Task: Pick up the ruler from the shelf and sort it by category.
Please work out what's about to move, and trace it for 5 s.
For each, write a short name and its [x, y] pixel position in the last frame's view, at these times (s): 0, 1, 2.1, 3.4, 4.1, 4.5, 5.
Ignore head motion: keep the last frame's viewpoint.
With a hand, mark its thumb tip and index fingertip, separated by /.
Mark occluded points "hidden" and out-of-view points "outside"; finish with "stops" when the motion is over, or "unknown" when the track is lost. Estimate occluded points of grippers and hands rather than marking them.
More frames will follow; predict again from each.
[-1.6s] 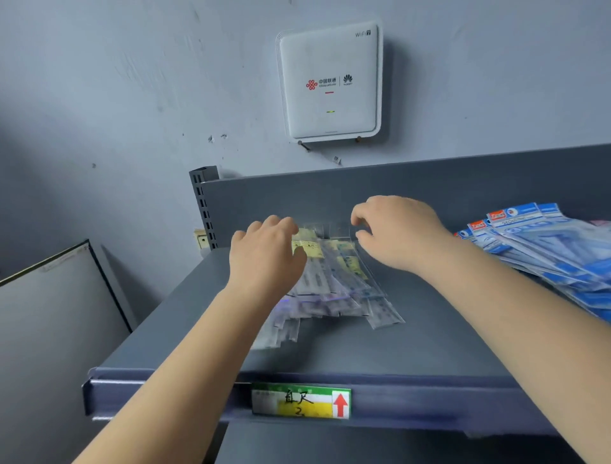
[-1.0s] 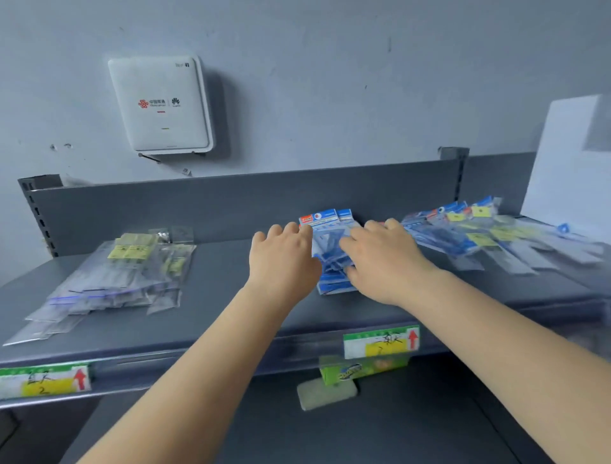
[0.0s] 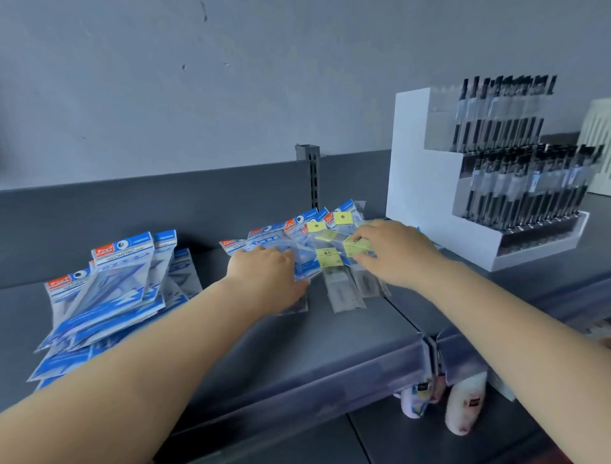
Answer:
clear ruler in plastic sleeve: [294, 287] [266, 249] outside outside hidden hidden hidden
clear ruler with yellow label: [365, 251] [371, 231] outside outside hidden hidden hidden
left hand: [308, 269]/[292, 250] [265, 264]/[281, 245] outside outside outside outside [249, 291]/[236, 254]
right hand: [354, 247]/[349, 231] [354, 230]/[341, 214] outside outside outside [20, 319]/[47, 282] [270, 296]/[273, 261]

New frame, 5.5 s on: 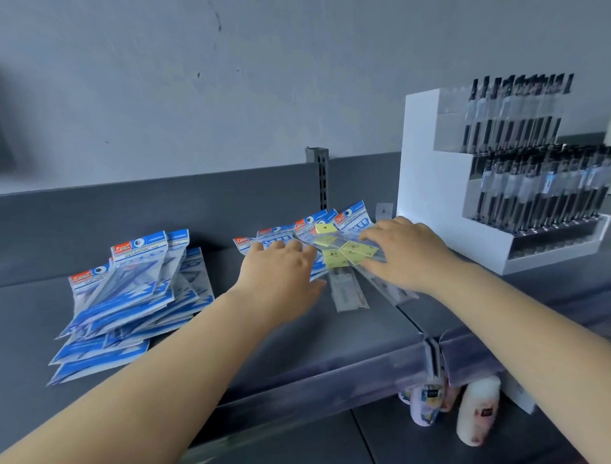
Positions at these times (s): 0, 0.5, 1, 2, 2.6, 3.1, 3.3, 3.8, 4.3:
clear ruler with yellow label: hidden [341, 268] [314, 277] [66, 247] outside outside outside outside outside
clear ruler with yellow label: [370, 263] [368, 267] [367, 271] [175, 256] outside outside outside hidden hidden
left hand: [326, 268]/[314, 243] [362, 281]/[329, 264] [320, 290]/[307, 282] [90, 322]/[92, 304] outside outside outside outside [118, 263]/[116, 243]
right hand: [354, 254]/[354, 232] [364, 253]/[361, 239] [363, 281]/[359, 264] [187, 269]/[161, 248] outside outside outside outside [158, 257]/[162, 240]

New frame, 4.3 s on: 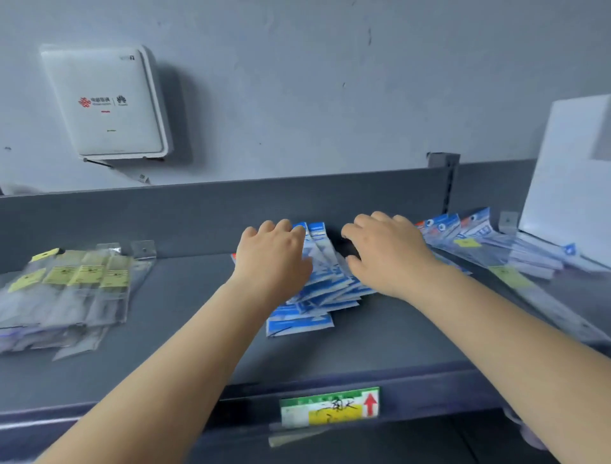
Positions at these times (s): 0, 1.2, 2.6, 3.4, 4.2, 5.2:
long ruler with yellow label: [523, 287] [518, 271] [380, 226] [125, 259] [54, 297] hidden
blue set square packet: hidden [399, 266] [303, 239] [297, 248] stops
left hand: [313, 245]/[303, 229] [443, 274]/[403, 252] [306, 243]/[281, 225] [70, 270]/[70, 249] [22, 261]/[23, 244] [413, 245]/[403, 231]
right hand: [345, 244]/[342, 230] [492, 268]/[486, 239] [374, 218]/[369, 209] [115, 244]/[106, 241] [93, 243]/[99, 238] [443, 243]/[443, 232]

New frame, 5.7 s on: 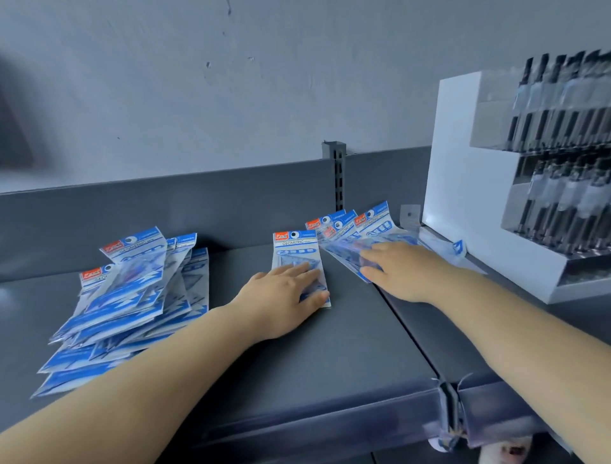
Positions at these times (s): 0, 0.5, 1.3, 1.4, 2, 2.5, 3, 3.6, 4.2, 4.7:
blue set square packet: [300, 268] [298, 273] [285, 260] [271, 247] [151, 210] [167, 264] stops
purple-tinted ruler in sleeve: [368, 251] [354, 258] [358, 227] [349, 229] [204, 219] [106, 232] outside outside outside hidden
left hand: [328, 287]/[325, 269] [311, 282]/[284, 258] [277, 273]/[266, 245] [258, 261]/[254, 235] [117, 229]/[118, 216] [37, 264]/[47, 239] outside outside outside [222, 263]/[219, 245]
right hand: [360, 263]/[358, 259] [364, 264]/[351, 252] [360, 244]/[356, 237] [353, 240]/[341, 233] [201, 234]/[186, 218] [87, 250]/[84, 225] outside outside outside/[4, 259] [258, 260]/[266, 235]

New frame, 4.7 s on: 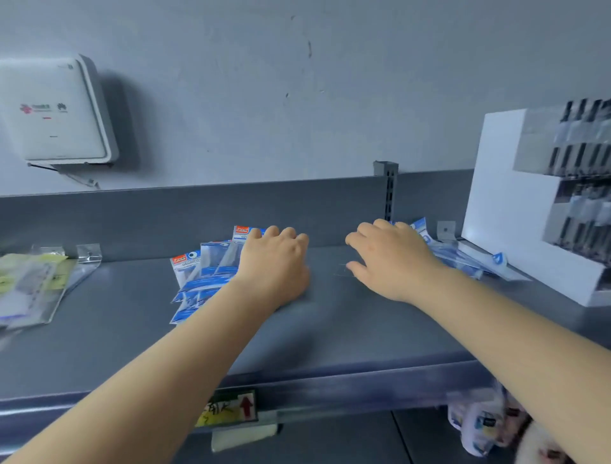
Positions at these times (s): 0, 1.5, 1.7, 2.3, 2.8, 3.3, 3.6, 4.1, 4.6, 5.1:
clear ruler in plastic sleeve: hidden [443, 250] [429, 251] [414, 248] [406, 243] [331, 251] [298, 232] [181, 233] [47, 253] outside
blue set square packet: hidden [390, 260] [376, 265] [358, 259] [345, 266] [263, 223] [240, 209] [260, 258] stops
left hand: [306, 253]/[301, 240] [390, 278]/[387, 280] [376, 270]/[358, 273] [356, 271]/[348, 267] [352, 284]/[342, 275] [258, 228]/[258, 234] [224, 222]/[228, 220] [134, 244]/[140, 230] outside outside
right hand: [339, 252]/[341, 233] [440, 244]/[439, 237] [427, 243]/[423, 236] [411, 241]/[408, 234] [404, 236]/[405, 229] [331, 244]/[330, 235] [297, 225]/[295, 216] [185, 231]/[177, 219] [44, 250]/[50, 235] outside/[29, 241]

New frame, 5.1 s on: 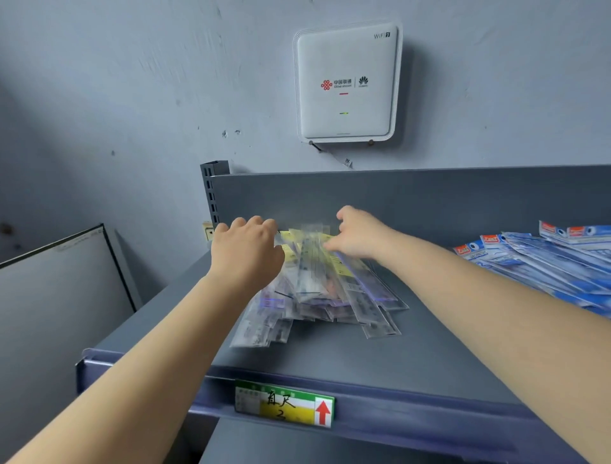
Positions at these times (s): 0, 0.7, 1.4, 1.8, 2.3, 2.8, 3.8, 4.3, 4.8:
blue set square packet: outside outside outside outside outside outside outside [501, 217] [347, 209]
clear ruler in plastic sleeve: hidden hidden hidden hidden outside outside outside [581, 216] [415, 214]
left hand: [276, 236]/[270, 228] [505, 228]/[490, 219] outside outside outside outside outside [503, 206]/[510, 188] [330, 200]/[333, 186]
right hand: [332, 240]/[338, 219] [561, 239]/[554, 220] outside outside outside outside outside [580, 219]/[585, 198] [411, 218]/[414, 199]

